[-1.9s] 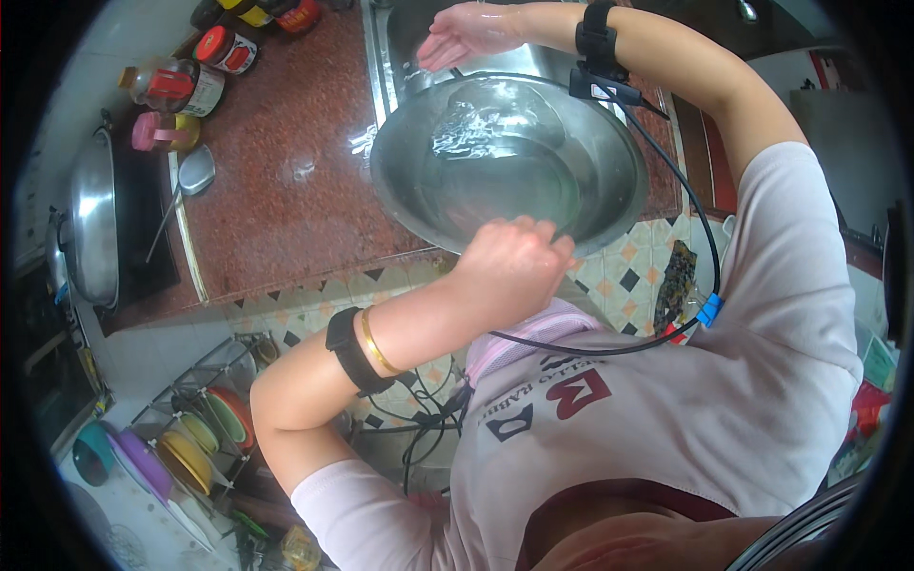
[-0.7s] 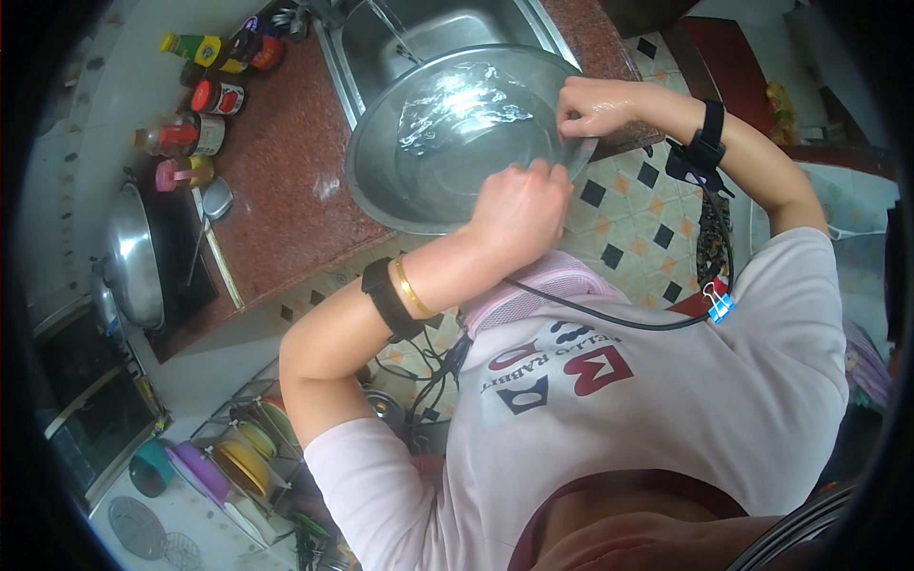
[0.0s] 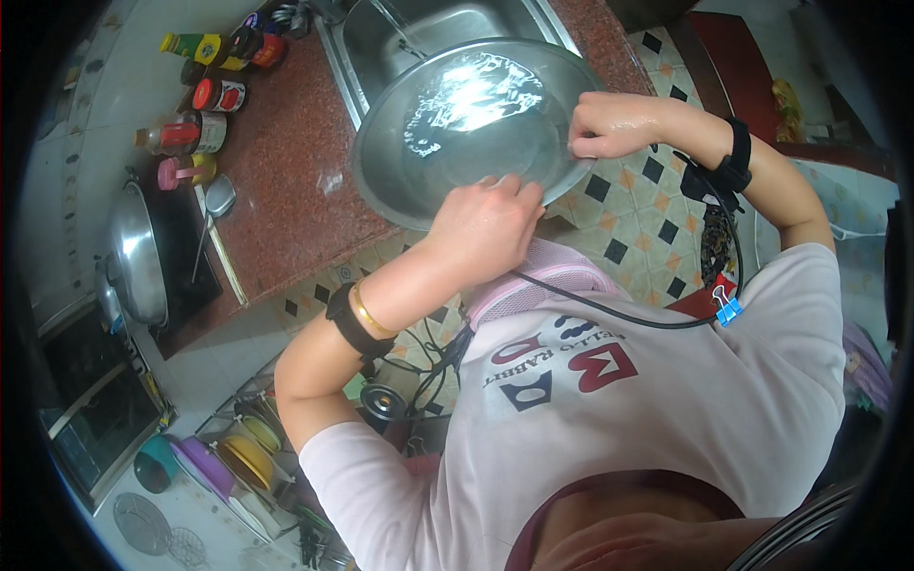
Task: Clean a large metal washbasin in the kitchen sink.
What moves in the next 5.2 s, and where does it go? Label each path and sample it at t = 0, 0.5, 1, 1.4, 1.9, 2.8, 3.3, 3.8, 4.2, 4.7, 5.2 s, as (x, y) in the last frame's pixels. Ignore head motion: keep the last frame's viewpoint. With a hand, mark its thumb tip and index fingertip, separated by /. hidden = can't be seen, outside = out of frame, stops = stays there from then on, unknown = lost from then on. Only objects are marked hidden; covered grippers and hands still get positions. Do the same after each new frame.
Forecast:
large metal washbasin: (480, 136) (473, 134) (456, 136) (463, 141) (453, 136) (452, 142) (451, 145) (449, 143) (447, 145) (442, 149) (443, 152)
left hand: (534, 212)/(523, 205) (462, 227)/(454, 212) (442, 225)/(445, 213) (412, 213)/(396, 205) (440, 213)/(438, 208) (435, 229)/(432, 227) (408, 249)/(411, 237) (409, 251)/(415, 244) (409, 250)/(415, 242) (411, 241)/(412, 230) (417, 215)/(419, 206)
right hand: (580, 151)/(594, 151) (519, 201)/(560, 203) (546, 133)/(568, 141) (522, 204)/(554, 205) (527, 153)/(546, 159) (517, 162)/(515, 132) outside outside outside outside (702, 322)/(692, 309)

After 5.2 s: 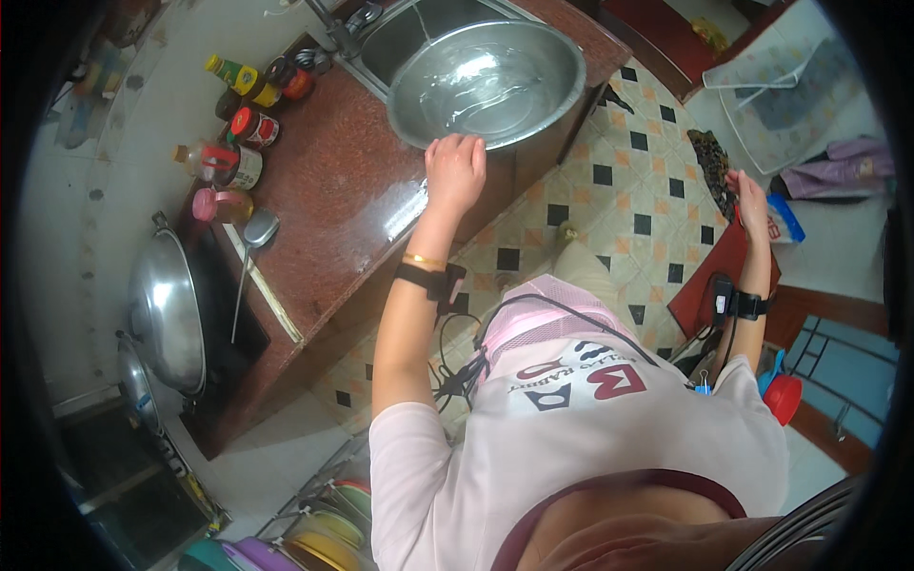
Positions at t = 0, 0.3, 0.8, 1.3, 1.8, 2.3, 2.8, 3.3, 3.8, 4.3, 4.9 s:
left hand: (479, 146)/(476, 146) (480, 144)/(477, 145) (474, 144)/(472, 146) (479, 140)/(477, 140) (471, 137)/(470, 140) (464, 133)/(463, 135) (460, 133)/(460, 137) (458, 122)/(458, 127) (466, 124)/(466, 126) (473, 130)/(472, 130) (482, 143)/(477, 145)
right hand: (737, 171)/(725, 175) (726, 237)/(712, 232) (695, 132)/(673, 132) (547, 16)/(539, 16) (567, 45)/(570, 39) (560, 48)/(580, 44) (588, 49)/(594, 52) (612, 67)/(612, 74) (612, 74)/(611, 80) (595, 56)/(601, 61) (540, 52)/(552, 33)

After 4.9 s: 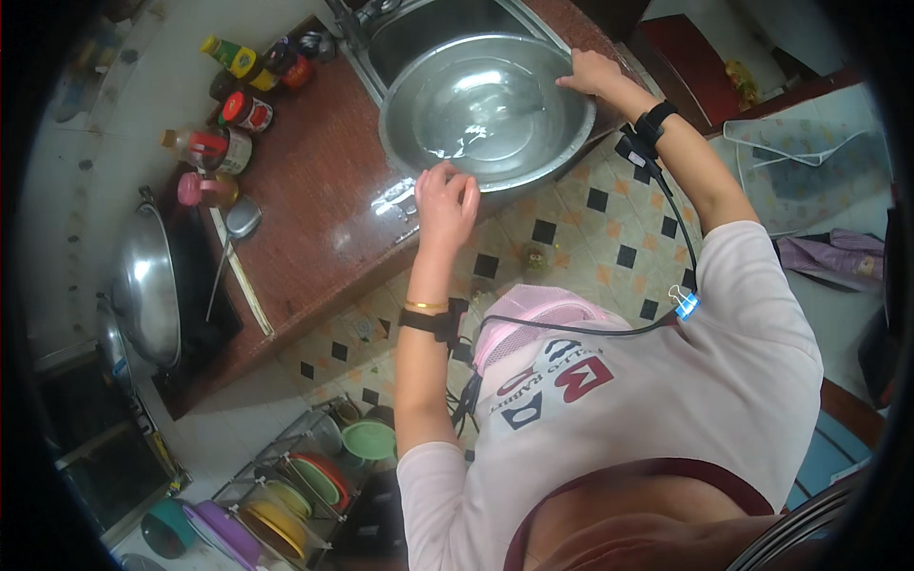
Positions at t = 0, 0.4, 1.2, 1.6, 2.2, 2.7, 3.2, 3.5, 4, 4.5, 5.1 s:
large metal washbasin: (487, 113) (485, 116) (475, 132) (475, 149) (479, 158) (476, 141) (489, 90) (514, 76) (510, 82) (448, 108) (378, 96)
left hand: (474, 183)/(470, 182) (437, 178)/(389, 178) (425, 205)/(399, 219) (419, 221)/(395, 230) (415, 228)/(391, 240) (394, 205)/(370, 224) (404, 146)/(389, 163) (427, 131)/(414, 148) (412, 125)/(404, 144) (342, 76)/(328, 97) (303, 9)/(273, 26)
right hand: (561, 82)/(579, 62) (569, 85)/(582, 67) (573, 94)/(589, 79) (574, 100)/(596, 91) (579, 120)/(597, 105) (574, 97)/(590, 81) (587, 45)/(608, 39) (608, 28)/(627, 26) (611, 37)/(631, 34) (566, 92)/(584, 101) (470, 130)/(491, 135)

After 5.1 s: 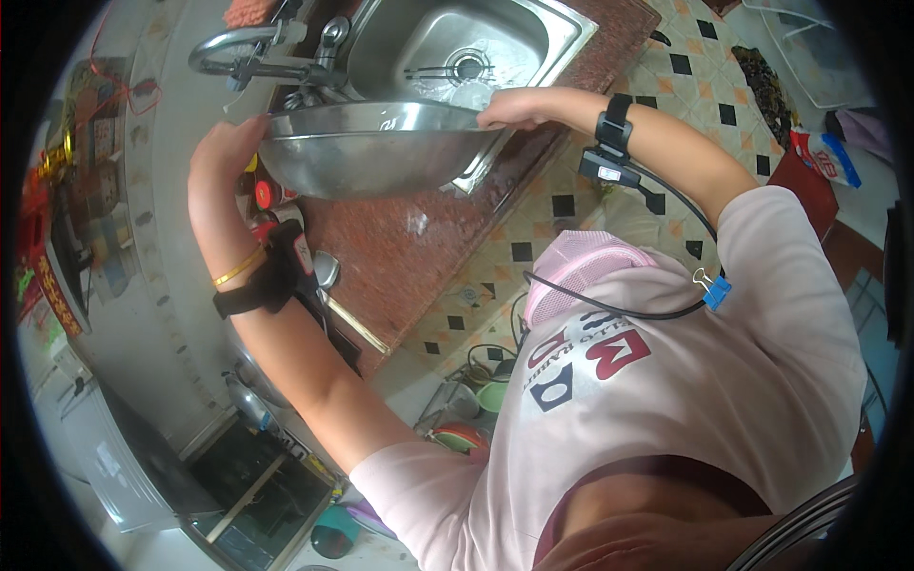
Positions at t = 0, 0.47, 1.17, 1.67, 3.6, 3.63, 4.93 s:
large metal washbasin: (378, 147) (354, 165) (363, 165) (390, 178) (381, 228) (382, 229) (385, 246)
left hand: (259, 119)/(245, 140) (239, 128)/(228, 146) (247, 139)/(231, 160) (299, 225)/(283, 245) (337, 300)/(330, 319) (344, 300)/(337, 318) (377, 322)/(369, 325)
right hand: (482, 125)/(504, 122) (463, 153)/(482, 150) (467, 153)/(490, 155) (492, 133)/(509, 125) (464, 165)/(478, 139) (464, 165)/(478, 138) (406, 92)/(394, 64)

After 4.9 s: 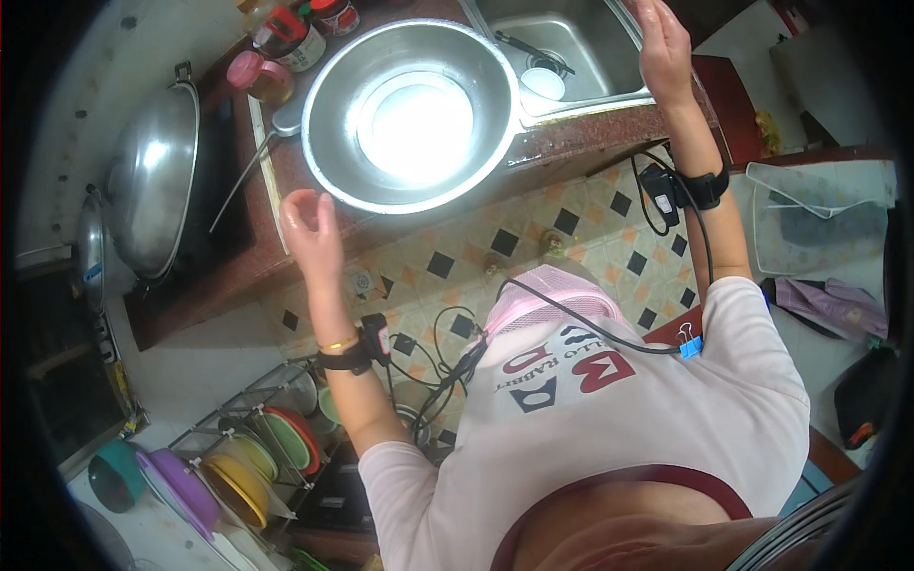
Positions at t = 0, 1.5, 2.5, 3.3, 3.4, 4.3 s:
large metal washbasin: (410, 117) (415, 108) (566, 66) stops
left hand: (326, 194)/(313, 193) (371, 179)/(346, 193) (498, 117)/(469, 127) (493, 118)/(467, 126) (491, 120)/(465, 128) (488, 121)/(458, 131)
right hand: (629, 8)/outside (513, 96)/(536, 76) (636, 100)/(655, 95) outside outside (595, 14)/(609, 15)

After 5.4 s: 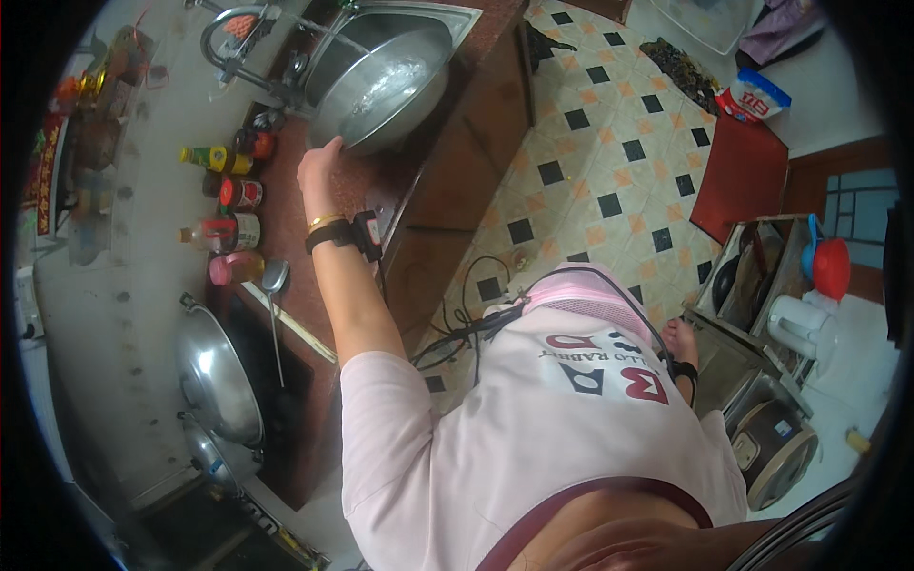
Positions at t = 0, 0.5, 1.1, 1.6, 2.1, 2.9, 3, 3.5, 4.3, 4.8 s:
left hand: (340, 137)/(323, 160) (351, 148)/(335, 166) (376, 149)/(351, 150) (400, 149)/(394, 158) (400, 150)/(395, 160) (394, 152)/(394, 161) (397, 150)/(397, 159) (399, 158)/(398, 166) (400, 167)/(400, 173) (402, 170)/(397, 175)
right hand: (672, 320)/(665, 328) (674, 325)/(669, 332) (657, 258)/(655, 267) (665, 283)/(663, 292) (662, 290)/(659, 298) (663, 307)/(660, 316) (662, 312)/(657, 321) (666, 276)/(660, 286) outside (511, 3)/(505, 4)

